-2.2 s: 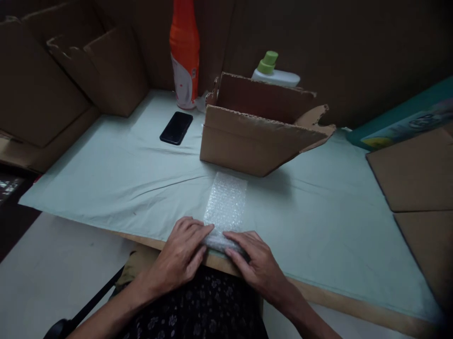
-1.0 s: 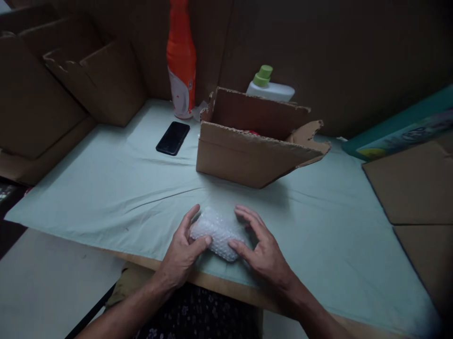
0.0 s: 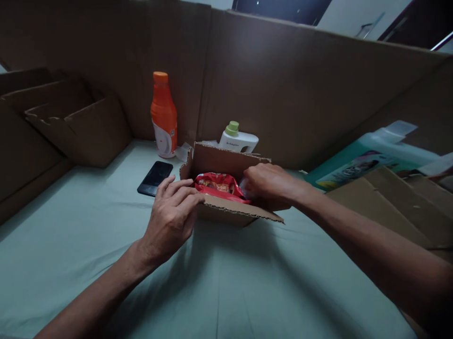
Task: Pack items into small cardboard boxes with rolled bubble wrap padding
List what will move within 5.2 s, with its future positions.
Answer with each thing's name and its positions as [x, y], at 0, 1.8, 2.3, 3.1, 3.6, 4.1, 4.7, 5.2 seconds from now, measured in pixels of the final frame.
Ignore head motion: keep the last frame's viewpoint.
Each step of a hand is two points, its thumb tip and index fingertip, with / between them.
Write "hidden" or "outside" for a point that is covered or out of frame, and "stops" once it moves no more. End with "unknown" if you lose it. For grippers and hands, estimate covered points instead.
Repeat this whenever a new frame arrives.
cardboard box with red snack bag: [225, 188] [196, 227] [261, 218] [359, 205] stops
cardboard box with clear cracker packet: [85, 130] [85, 130] [85, 130] [85, 130] [83, 124] [120, 171] [170, 233] [183, 214]
bubble wrap strip: [246, 186] [258, 239] hidden hidden hidden hidden [410, 233] [410, 233]
bubble wrap strip: hidden hidden [193, 179] [193, 179] [193, 179] [195, 178] [242, 211] [248, 217]
left hand: [194, 201]/[206, 200] [173, 261]/[160, 228] [214, 272]/[207, 238] [146, 221]/[147, 202] [68, 129]/[67, 129] unknown
right hand: [252, 187]/[253, 190] [244, 285]/[260, 217] unknown

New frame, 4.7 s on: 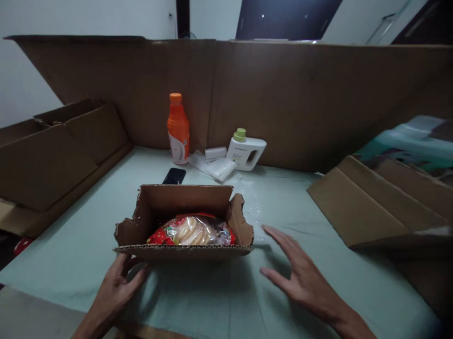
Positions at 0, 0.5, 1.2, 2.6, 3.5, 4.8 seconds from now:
cardboard box with clear cracker packet: [185, 231] [197, 215] [225, 175] stops
bubble wrap strip: [251, 212] [259, 219] [279, 335] [214, 277] [216, 317] [213, 274]
left hand: [148, 264]/[144, 249] [173, 241]/[167, 230] [190, 285]/[175, 245] [183, 225]/[180, 208] [210, 223]/[214, 205] [195, 296]/[201, 270]
right hand: [263, 261]/[261, 227] [255, 216]/[255, 208] [300, 337]/[283, 329] [251, 231]/[248, 216] outside [224, 306]/[220, 293]

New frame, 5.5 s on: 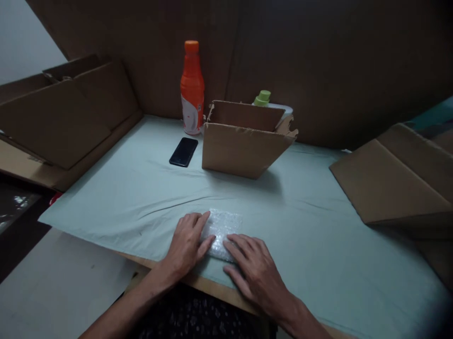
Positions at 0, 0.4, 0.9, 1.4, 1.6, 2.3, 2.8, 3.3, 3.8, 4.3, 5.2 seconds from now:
cardboard box with clear cracker packet: [244, 141] [244, 141] [244, 141] [244, 141] [248, 144] [242, 191] [240, 182] [230, 174] [243, 213] [315, 244] outside
bubble wrap strip: [222, 235] [221, 234] [217, 243] [251, 227] [273, 225] [254, 156] [207, 166] [204, 153] [214, 185] [286, 196] outside
left hand: [209, 234]/[210, 214] [204, 240]/[196, 211] [209, 246]/[212, 211] [232, 161]/[245, 134] [231, 134]/[239, 135] [211, 203]/[230, 208] [206, 203]/[225, 190] [203, 203]/[188, 175] [201, 232]/[188, 201] [236, 253]/[228, 215] [440, 333]/[452, 283]
right hand: [232, 257]/[226, 243] [231, 237]/[224, 230] [229, 250]/[225, 243] [264, 227]/[262, 226] [287, 224]/[284, 222] [271, 150]/[273, 150] [217, 166]/[206, 162] [254, 208]/[259, 193] [275, 257]/[286, 230] [341, 294]/[355, 276] outside

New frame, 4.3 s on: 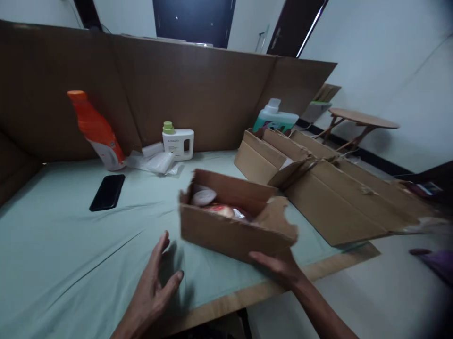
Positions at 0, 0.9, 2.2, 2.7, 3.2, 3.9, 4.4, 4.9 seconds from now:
cardboard box with clear cracker packet: [234, 221] [323, 214] hidden hidden hidden [277, 194] stops
cardboard box with white carton: outside outside outside outside outside [153, 204] [155, 202] [152, 199]
bubble wrap strip: [203, 196] [311, 178] hidden hidden hidden hidden hidden hidden
bubble wrap strip: [153, 150] [153, 150] [153, 150] [153, 150] [153, 150] [153, 150] [154, 148] [188, 140]
left hand: [175, 267]/[164, 234] [292, 239]/[289, 208] [154, 276]/[168, 259] outside unknown
right hand: [248, 249]/[253, 231] [319, 239]/[332, 231] unknown

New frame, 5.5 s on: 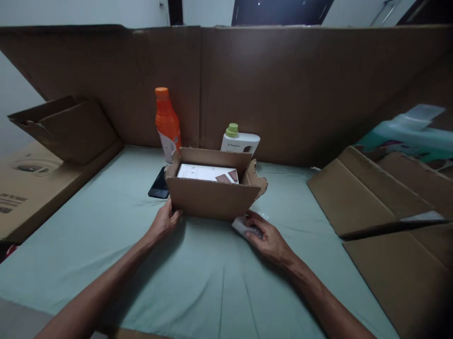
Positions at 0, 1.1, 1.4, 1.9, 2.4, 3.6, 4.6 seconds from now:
bubble wrap strip: [246, 227] [223, 254] [209, 261] [200, 263] [202, 258] [207, 262] outside
left hand: [181, 210]/[181, 199] [203, 265]/[200, 258] [167, 261]/[169, 244] [151, 259]/[162, 234] [188, 295]/[199, 267] [147, 285]/[157, 261] [202, 231]/[209, 226]
right hand: [248, 231]/[245, 229] [238, 253]/[237, 240] [270, 263]/[268, 253] [224, 275]/[221, 257] [223, 280]/[216, 259] [256, 273]/[249, 258] outside

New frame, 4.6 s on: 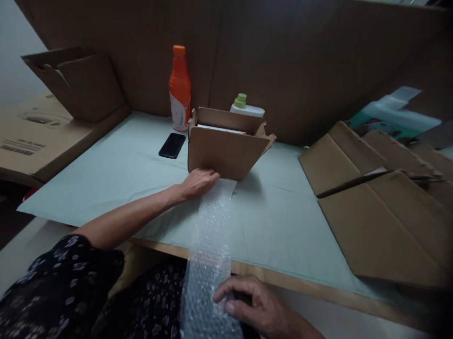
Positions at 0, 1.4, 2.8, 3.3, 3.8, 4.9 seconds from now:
bubble wrap strip: [211, 254] [215, 213] [205, 212] [231, 211] [267, 137] [255, 135]
left hand: [211, 182]/[217, 180] [202, 228]/[207, 209] [197, 213]/[185, 191] [217, 207]/[226, 184] [207, 138]/[217, 133] [205, 160]/[194, 139]
right hand: [226, 304]/[215, 299] [226, 237]/[222, 226] [220, 216]/[212, 211] [238, 213]/[234, 210] [268, 128]/[272, 132] [249, 161]/[249, 151]

